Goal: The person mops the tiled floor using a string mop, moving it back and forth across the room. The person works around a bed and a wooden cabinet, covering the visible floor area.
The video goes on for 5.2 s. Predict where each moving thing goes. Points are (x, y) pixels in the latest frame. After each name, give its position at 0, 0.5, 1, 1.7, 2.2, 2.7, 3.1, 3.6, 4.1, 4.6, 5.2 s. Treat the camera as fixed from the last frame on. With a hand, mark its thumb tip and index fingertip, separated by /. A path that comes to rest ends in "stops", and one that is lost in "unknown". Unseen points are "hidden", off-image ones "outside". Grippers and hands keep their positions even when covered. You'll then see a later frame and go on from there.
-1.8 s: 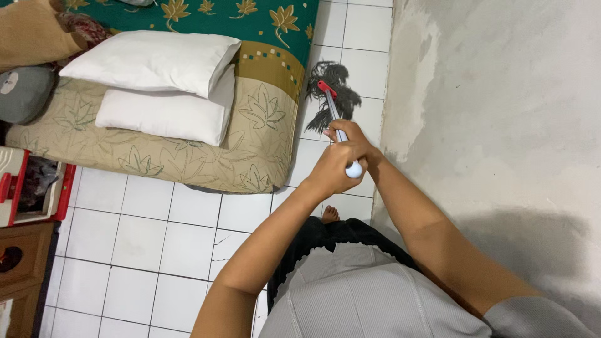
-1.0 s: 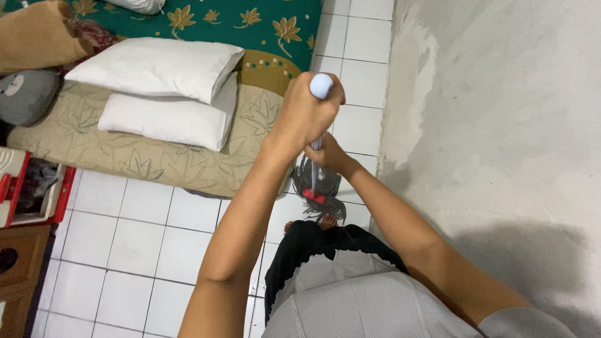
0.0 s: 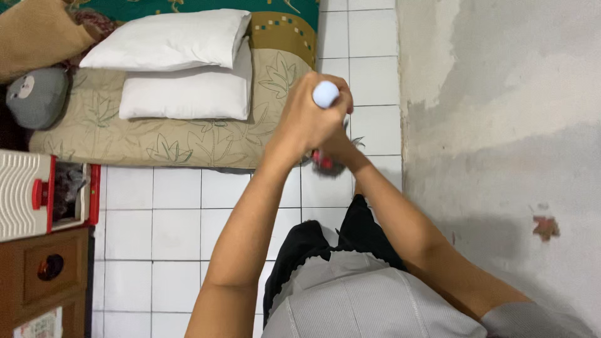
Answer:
string mop with pale blue handle: (326, 150) (329, 202) (369, 163) (384, 245) (398, 171) (400, 169) (394, 204) (310, 235) (189, 268) (277, 226) (225, 243)
left hand: (344, 100)/(344, 109) (354, 166)/(356, 169) (374, 226)/(381, 224) (420, 239)/(426, 246) (410, 239)/(420, 238) (409, 235)/(417, 234) (391, 232)/(398, 235) (241, 254)/(251, 257) (147, 298)/(161, 291) (228, 278)/(235, 279) (166, 276)/(175, 275)
right hand: (306, 140)/(307, 119) (314, 169)/(316, 156) (349, 174)/(358, 179) (355, 203)/(354, 200) (377, 176)/(382, 183) (374, 183)/(384, 185) (368, 196)/(370, 194) (276, 220)/(279, 220) (162, 246)/(165, 245) (262, 227)/(271, 220) (213, 218)/(215, 215)

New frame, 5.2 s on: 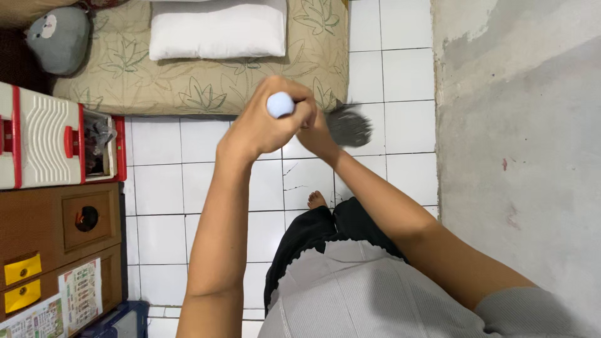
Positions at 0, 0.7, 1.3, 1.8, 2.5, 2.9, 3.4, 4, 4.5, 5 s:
string mop with pale blue handle: (324, 122) (342, 152) (404, 133) (312, 140) (390, 139) (404, 137) (321, 143) (411, 129) (408, 117) (376, 127)
left hand: (306, 113)/(307, 122) (374, 134)/(379, 140) (373, 131)/(379, 135) (367, 110)/(360, 116) (387, 151)/(397, 150) (385, 146)/(390, 146) (408, 142)/(403, 144) (407, 149)/(413, 150) (418, 126)/(423, 128) (436, 131)/(435, 132)
right hand: (289, 120)/(290, 118) (319, 131)/(317, 121) (362, 130)/(366, 134) (303, 126)/(294, 115) (356, 143)/(362, 146) (362, 139)/(368, 143) (324, 136)/(318, 121) (377, 144)/(383, 134) (374, 125)/(376, 123) (360, 121)/(353, 113)

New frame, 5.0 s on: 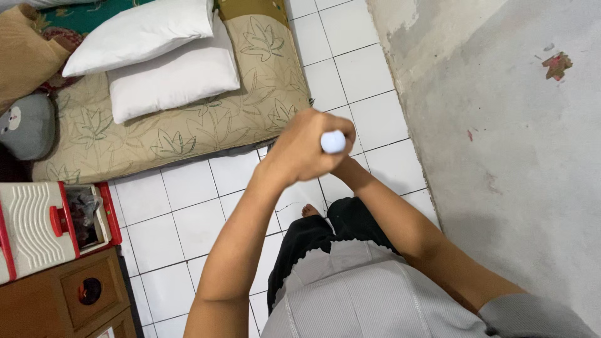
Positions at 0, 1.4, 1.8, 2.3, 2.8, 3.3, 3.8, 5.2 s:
string mop with pale blue handle: (310, 146) (268, 209) (356, 213) (412, 211) (351, 268) (328, 278) (405, 227) (380, 229)
left hand: (346, 144)/(348, 144) (326, 186)/(319, 190) (394, 236)/(399, 231) (405, 240)/(410, 237) (385, 276)/(381, 271) (388, 302)/(388, 291) (400, 268)/(408, 264) (379, 278)/(385, 273)
right hand: (304, 140)/(296, 134) (278, 195)/(272, 178) (334, 213)/(329, 202) (383, 207)/(391, 196) (325, 246)/(317, 224) (330, 265)/(319, 256) (379, 218)/(384, 208) (359, 223)/(355, 214)

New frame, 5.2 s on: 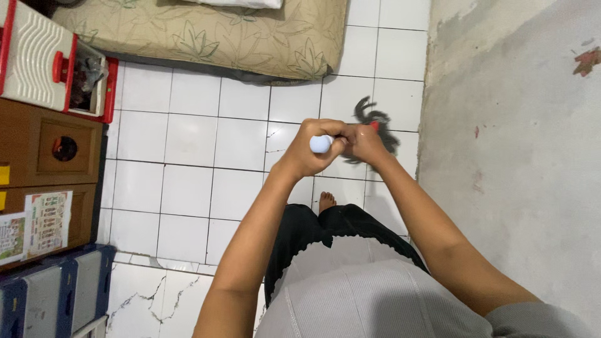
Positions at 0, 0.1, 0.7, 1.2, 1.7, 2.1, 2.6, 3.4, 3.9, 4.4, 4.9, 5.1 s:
string mop with pale blue handle: (359, 134) (375, 133) (320, 141) (291, 156) (368, 173) (360, 185) (234, 217) (357, 216) (342, 207) (249, 212) (315, 225) (365, 216)
left hand: (342, 142)/(349, 141) (345, 141)/(353, 142) (362, 120)/(358, 120) (359, 157)/(359, 154) (367, 175)/(380, 174) (319, 197)/(327, 200) (279, 240)/(281, 237) (350, 274)/(359, 272) (304, 236)/(312, 235) (301, 251)/(301, 247) (323, 270)/(335, 266) (340, 259)/(347, 254)
right hand: (341, 145)/(340, 136) (350, 146)/(355, 135) (305, 132)/(307, 115) (312, 140)/(303, 133) (354, 164)/(360, 165) (336, 176)/(342, 176) (273, 193)/(261, 193) (343, 211)/(349, 206) (318, 190)/(325, 187) (301, 195)/(292, 192) (314, 217)/(318, 203) (348, 208)/(354, 205)

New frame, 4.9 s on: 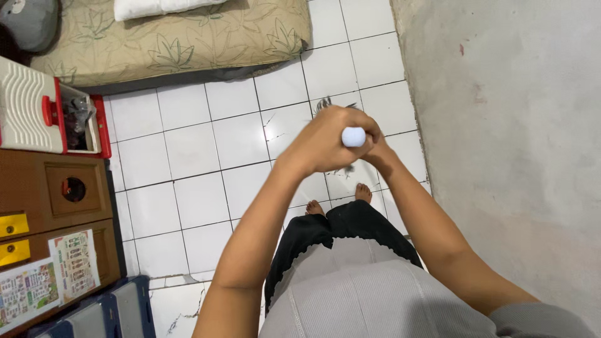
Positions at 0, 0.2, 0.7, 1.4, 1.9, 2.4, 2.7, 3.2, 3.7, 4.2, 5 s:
string mop with pale blue handle: (342, 133) (384, 127) (350, 126) (300, 147) (390, 130) (342, 139) (297, 165) (378, 188) (435, 173) (339, 206) (416, 183)
left hand: (366, 144)/(375, 140) (375, 151)/(381, 146) (336, 123)/(339, 123) (341, 149)/(342, 144) (375, 152)/(380, 147) (329, 122)/(332, 124) (358, 150)/(349, 151) (440, 189)/(443, 182) (430, 201)/(435, 200) (399, 212)/(393, 207) (429, 217)/(433, 212)
right hand: (336, 144)/(336, 131) (365, 141)/(369, 136) (319, 126)/(324, 114) (300, 135)/(295, 122) (364, 141)/(373, 137) (317, 143)/(319, 134) (308, 145)/(294, 134) (364, 166)/(356, 155) (394, 176)/(398, 170) (333, 201)/(323, 195) (388, 186)/(392, 182)

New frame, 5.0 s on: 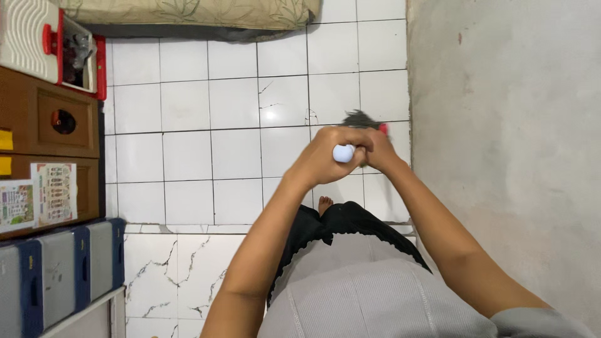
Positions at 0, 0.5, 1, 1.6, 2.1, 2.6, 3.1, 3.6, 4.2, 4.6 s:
string mop with pale blue handle: (370, 137) (348, 139) (261, 166) (368, 167) (305, 183) (230, 213) (364, 195) (353, 181) (374, 189) (383, 174)
left hand: (362, 153)/(368, 151) (334, 131)/(337, 131) (341, 154)/(337, 149) (352, 183)/(362, 180) (279, 214)/(284, 206) (288, 246)/(287, 239) (347, 260)/(351, 258) (349, 232)/(350, 229) (382, 248)/(385, 244) (395, 256)/(396, 254)
right hand: (353, 148)/(357, 145) (322, 139)/(323, 134) (272, 154)/(270, 157) (352, 169)/(353, 163) (291, 178)/(291, 172) (244, 203)/(246, 202) (347, 196)/(350, 200) (331, 177)/(337, 181) (347, 190)/(353, 190) (357, 182)/(363, 190)

